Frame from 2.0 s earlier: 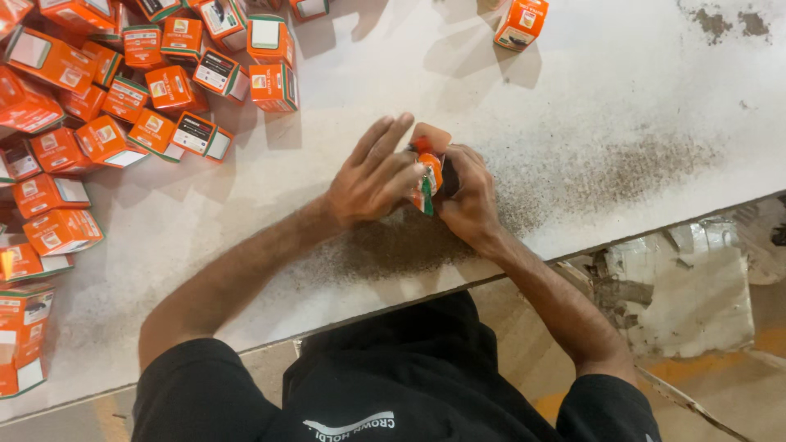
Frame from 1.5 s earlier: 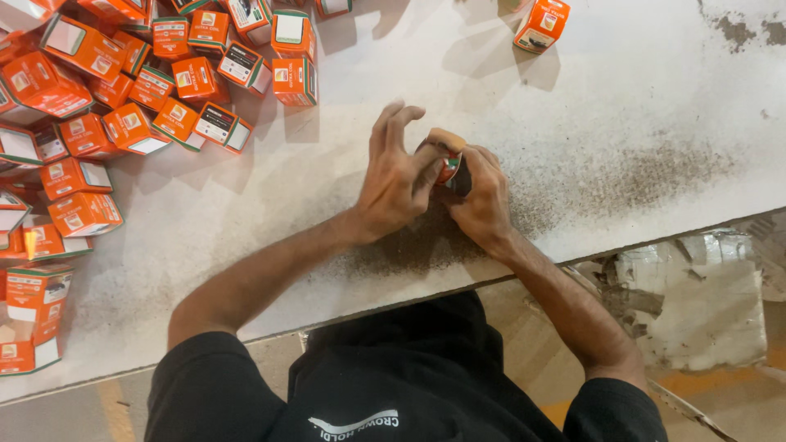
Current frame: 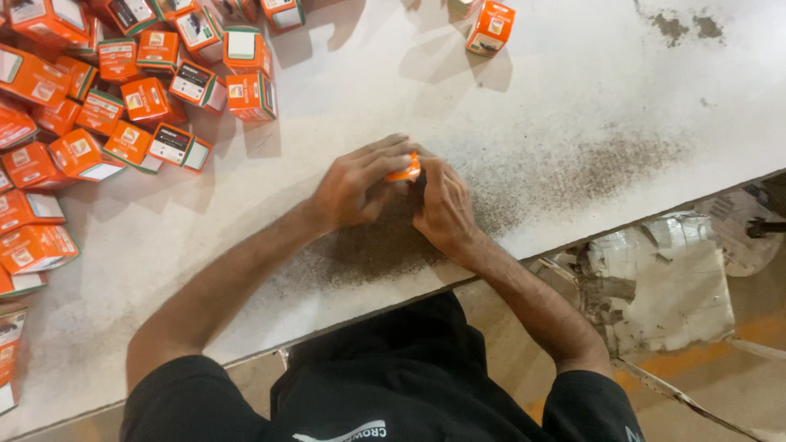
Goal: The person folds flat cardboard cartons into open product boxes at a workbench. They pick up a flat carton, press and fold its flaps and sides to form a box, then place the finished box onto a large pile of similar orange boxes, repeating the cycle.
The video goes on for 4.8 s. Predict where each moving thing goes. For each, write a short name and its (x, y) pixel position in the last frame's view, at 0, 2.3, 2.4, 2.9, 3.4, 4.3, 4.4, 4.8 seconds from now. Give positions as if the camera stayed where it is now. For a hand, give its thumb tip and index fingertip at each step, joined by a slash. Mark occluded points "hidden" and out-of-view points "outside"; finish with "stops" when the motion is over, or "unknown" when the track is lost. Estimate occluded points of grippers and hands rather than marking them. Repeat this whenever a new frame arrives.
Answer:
small orange product box: (407, 172) hidden hidden (299, 57) stops
small orange product box: hidden (419, 164) (415, 159) (417, 180) (412, 169) (399, 160) (402, 160) (411, 168)
right hand: (413, 188)/(418, 159) (405, 192)/(433, 130) (401, 193)/(426, 135) (402, 195)/(403, 152) (405, 194)/(406, 143) (420, 183)/(412, 148) (415, 182)/(414, 153) (415, 182)/(425, 158)

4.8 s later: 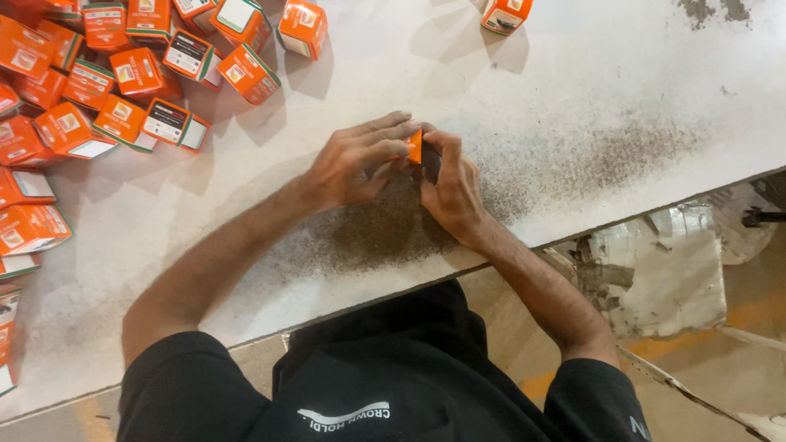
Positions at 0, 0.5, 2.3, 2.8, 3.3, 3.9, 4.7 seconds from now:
small orange product box: (418, 150) (421, 156) (225, 12) stops
small orange product box: (506, 12) (506, 12) (445, 70) (422, 109) (402, 140) (390, 122) (383, 122)
left hand: (403, 164)/(408, 151) (401, 164)/(405, 162) (418, 2)/(415, 2) unknown
right hand: (420, 164)/(432, 139) (421, 164)/(433, 136) (421, 106)/(432, 68) (409, 136)/(428, 95) (391, 149)/(393, 124) (389, 150)/(394, 122) (390, 153)/(386, 116)

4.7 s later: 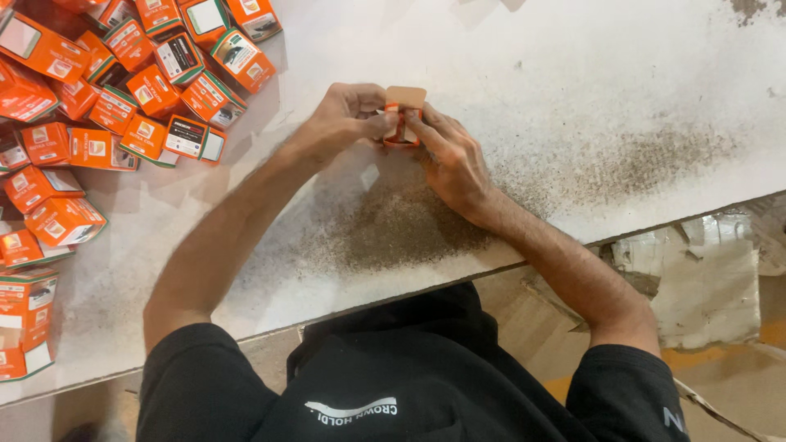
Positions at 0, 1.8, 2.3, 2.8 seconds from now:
small orange product box: (403, 122) (282, 40) stops
right hand: (409, 151)/(407, 114) (399, 177)/(406, 117) (391, 171)/(398, 110) (437, 113)/(435, 77)

